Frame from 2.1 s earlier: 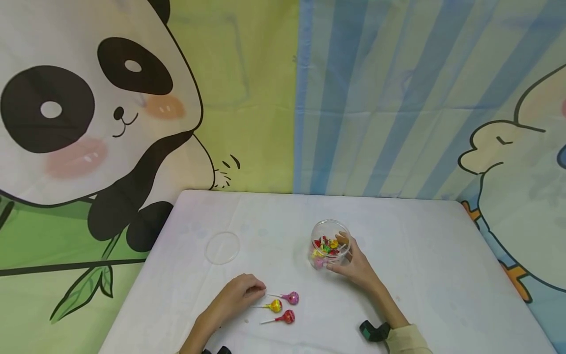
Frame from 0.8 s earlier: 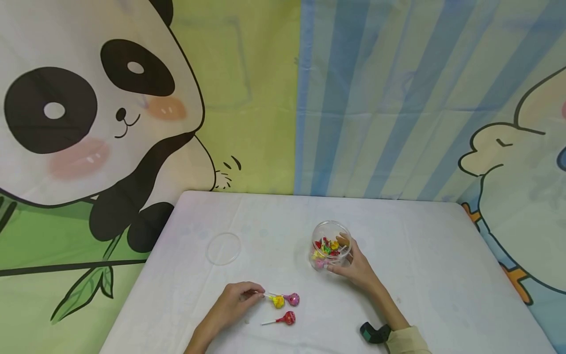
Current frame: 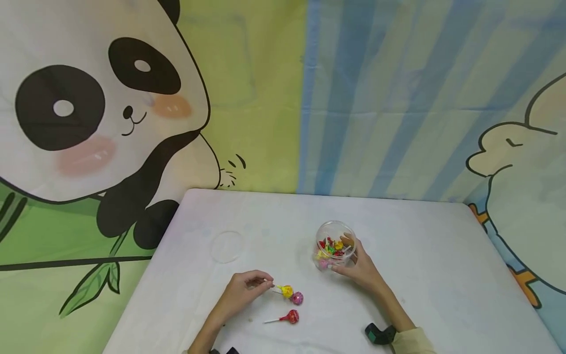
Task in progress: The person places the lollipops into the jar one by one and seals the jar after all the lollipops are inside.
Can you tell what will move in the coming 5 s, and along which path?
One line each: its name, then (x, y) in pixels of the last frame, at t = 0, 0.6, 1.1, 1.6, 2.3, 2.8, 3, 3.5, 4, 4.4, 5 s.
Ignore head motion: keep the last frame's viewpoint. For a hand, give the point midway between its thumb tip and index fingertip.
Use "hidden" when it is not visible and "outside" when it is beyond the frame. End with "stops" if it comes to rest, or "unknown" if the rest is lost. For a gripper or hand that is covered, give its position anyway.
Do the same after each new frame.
yellow lollipop: (286, 291) (324, 238) hidden hidden hidden hidden hidden hidden hidden hidden hidden
pink lollipop: (296, 298) (296, 298) (296, 298) (296, 298) (296, 298) (295, 297) (296, 297) (290, 284) (301, 254) (321, 239) hidden
left hand: (269, 284) (307, 238) (307, 231) (300, 235) (286, 277) (279, 296) (279, 296) (280, 277) (283, 252) (302, 237) (302, 232)

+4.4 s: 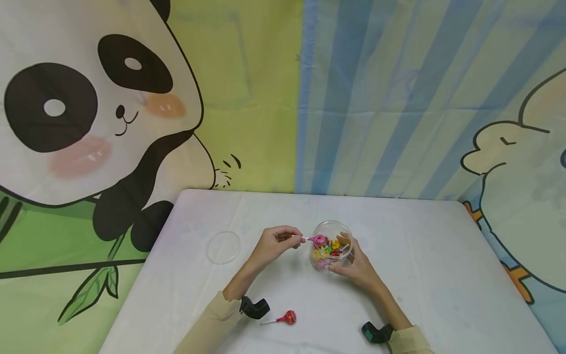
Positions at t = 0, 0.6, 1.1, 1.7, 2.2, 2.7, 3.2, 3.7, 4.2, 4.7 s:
red lollipop: (288, 318) (288, 318) (288, 318) (288, 318) (289, 316) (292, 282) (308, 249) hidden hidden hidden
left hand: (299, 238) (299, 233) (295, 252) (280, 316) (281, 318) (287, 285) (299, 249) (312, 230) (263, 242) (234, 245)

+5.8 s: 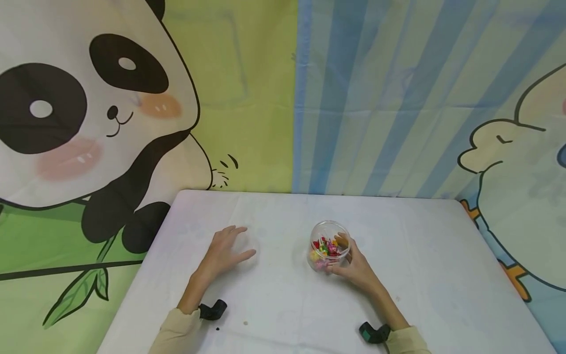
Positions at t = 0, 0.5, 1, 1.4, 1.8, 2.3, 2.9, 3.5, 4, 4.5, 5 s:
clear round jar lid: (240, 243) (309, 240) (334, 239) stops
left hand: (248, 241) (316, 243) (341, 245) (338, 246) (332, 246) (324, 238) (323, 246) (329, 249) (331, 248) (321, 249) (323, 251)

